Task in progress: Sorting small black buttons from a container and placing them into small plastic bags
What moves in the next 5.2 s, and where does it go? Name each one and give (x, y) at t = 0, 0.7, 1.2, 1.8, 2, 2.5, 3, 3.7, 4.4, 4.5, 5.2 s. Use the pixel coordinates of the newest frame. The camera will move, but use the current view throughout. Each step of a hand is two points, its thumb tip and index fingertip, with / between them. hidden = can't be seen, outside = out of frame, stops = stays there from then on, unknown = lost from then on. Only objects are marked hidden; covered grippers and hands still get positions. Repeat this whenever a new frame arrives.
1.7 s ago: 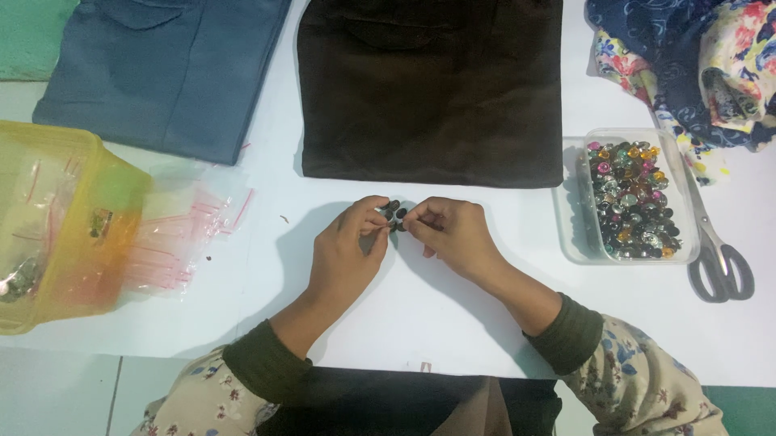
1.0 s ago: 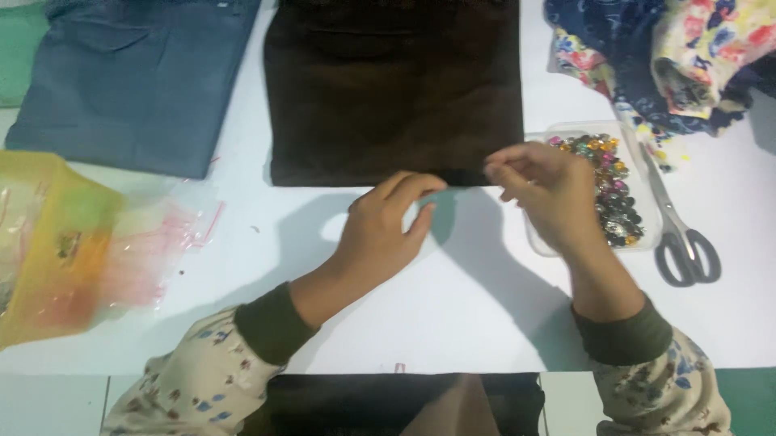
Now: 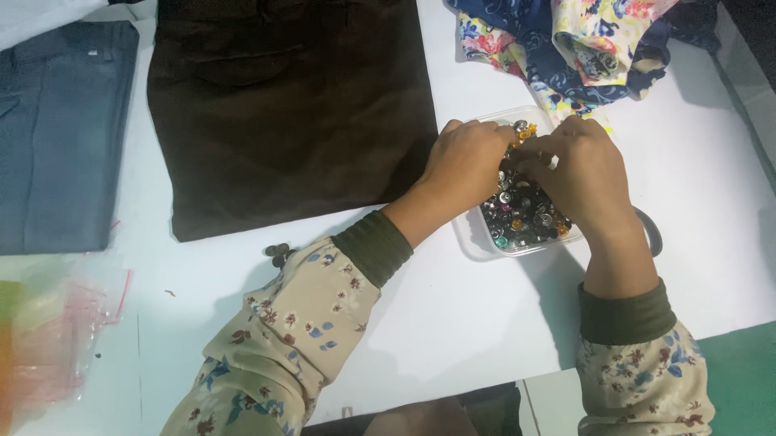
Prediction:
small clear zip bag: hidden hidden hidden hidden hidden hidden hidden hidden hidden (0, 365) (37, 344)
small black button: hidden hidden hidden hidden hidden hidden (281, 295) (290, 286) (299, 278) stops
left hand: (483, 162)/(508, 148) (492, 155)/(507, 151) (499, 144)/(508, 145) (471, 166)/(479, 176) (482, 170)/(482, 165) (412, 190)/(401, 184) (272, 307)/(263, 294) (240, 309)/(223, 293) outside outside (36, 362)/(3, 343)
right hand: (531, 166)/(514, 150) (533, 159)/(535, 147) (531, 148)/(532, 146) (534, 144)/(534, 144) (528, 146)/(534, 137) (458, 166)/(466, 160) (300, 286)/(299, 279) (264, 283)/(272, 281) (47, 353)/(26, 344) (40, 340)/(10, 331) (61, 330)/(52, 333)

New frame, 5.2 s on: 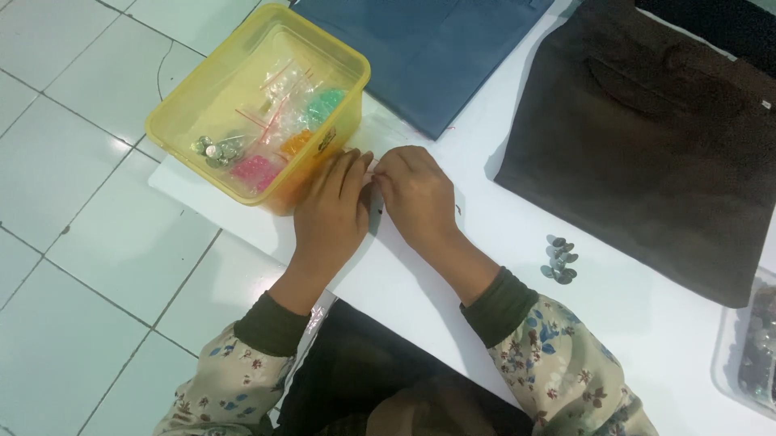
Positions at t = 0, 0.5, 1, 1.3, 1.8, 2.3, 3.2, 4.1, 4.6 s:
small clear zip bag: (371, 173) (458, 184) (655, 210) (628, 221) (627, 226) (609, 227) (598, 222) (603, 213) (600, 208)
small black button: (564, 279) (564, 279) (564, 279) (564, 279) (564, 279) (564, 279) (564, 279) (564, 279) (578, 287)
left hand: (361, 185)/(368, 158) (453, 186)/(458, 178) (654, 198)/(646, 195) (645, 223)/(618, 209) (631, 236)/(620, 202) (594, 251)/(609, 194) (604, 260)/(612, 198) (610, 251)/(614, 186) (609, 244)/(610, 179)
right hand: (383, 174)/(382, 172) (463, 180)/(464, 181) (676, 206)/(690, 195) (657, 231)/(663, 215) (647, 235)/(650, 231) (627, 234)/(644, 213) (564, 282)/(561, 275) (605, 278)/(605, 265) (594, 294)/(594, 289)

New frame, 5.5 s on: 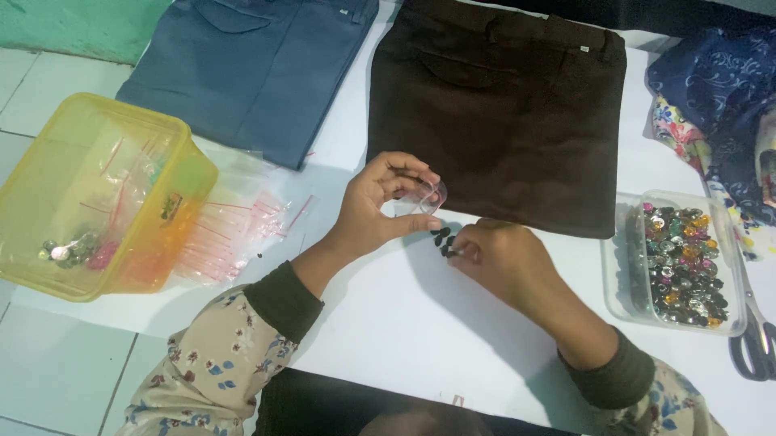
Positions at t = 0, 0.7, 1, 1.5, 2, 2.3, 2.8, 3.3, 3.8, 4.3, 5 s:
small clear zip bag: (422, 197) (429, 206) (431, 219) (420, 206) (419, 206) (430, 220) (419, 205) (422, 204) (423, 214) (410, 203) (419, 217)
small black button: (451, 253) (462, 240) (454, 219) hidden hidden hidden hidden hidden hidden hidden hidden
small black button: (445, 249) (445, 249) (443, 254) (441, 260) (439, 266) (460, 226) hidden hidden hidden hidden hidden
small black button: (451, 240) (451, 240) (451, 240) hidden hidden hidden (451, 235) (454, 235) (447, 211) hidden hidden
small black button: (438, 240) (438, 240) (438, 240) (438, 240) (438, 240) (438, 240) (438, 240) (438, 240) (438, 239) (437, 239) (440, 216)
left hand: (438, 226)/(423, 170) (449, 237)/(436, 179) (456, 253)/(447, 191) (442, 235)/(427, 179) (442, 235)/(428, 181) (453, 254)/(444, 194) (440, 233)/(426, 178) (446, 235)/(435, 177) (451, 251)/(442, 187) (438, 231)/(421, 176) (448, 251)/(437, 191)
right hand: (461, 260)/(458, 251) (468, 245)/(464, 235) (458, 225)/(461, 217) (452, 255)/(450, 247) (446, 268)/(446, 261) (462, 235)/(467, 218) (458, 241)/(459, 231) (455, 249)/(456, 241) (452, 220)/(454, 210) (452, 238)/(448, 223) (446, 223)/(447, 214)

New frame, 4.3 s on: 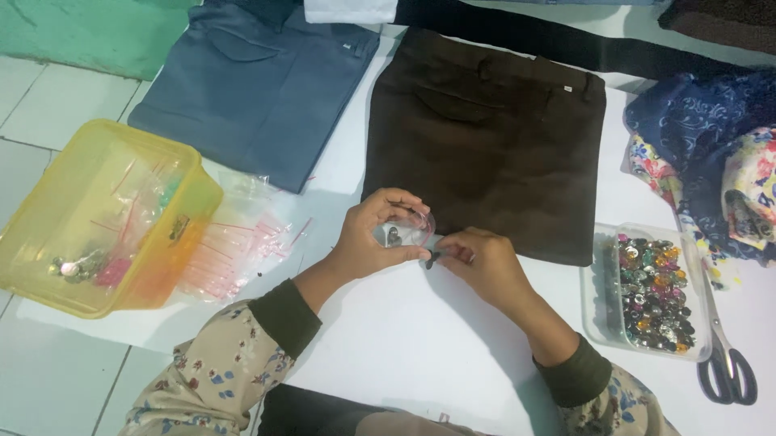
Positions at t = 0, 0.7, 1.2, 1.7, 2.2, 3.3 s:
small clear zip bag: (406, 230) (414, 243) (402, 219) (412, 228) (405, 220) (419, 245)
small black button: (430, 262) (433, 243) hidden hidden hidden hidden
small black button: hidden hidden (420, 263) (439, 232) hidden hidden
left hand: (431, 257)/(417, 205) (440, 275)/(431, 220) (424, 244)/(408, 193) (437, 253)/(423, 201) (429, 244)/(412, 193) (429, 246)/(432, 202)
right hand: (444, 260)/(440, 246) (438, 250)/(440, 241) (428, 271)/(423, 263) (445, 238)/(443, 229) (433, 253)/(433, 238) (446, 246)/(441, 226)

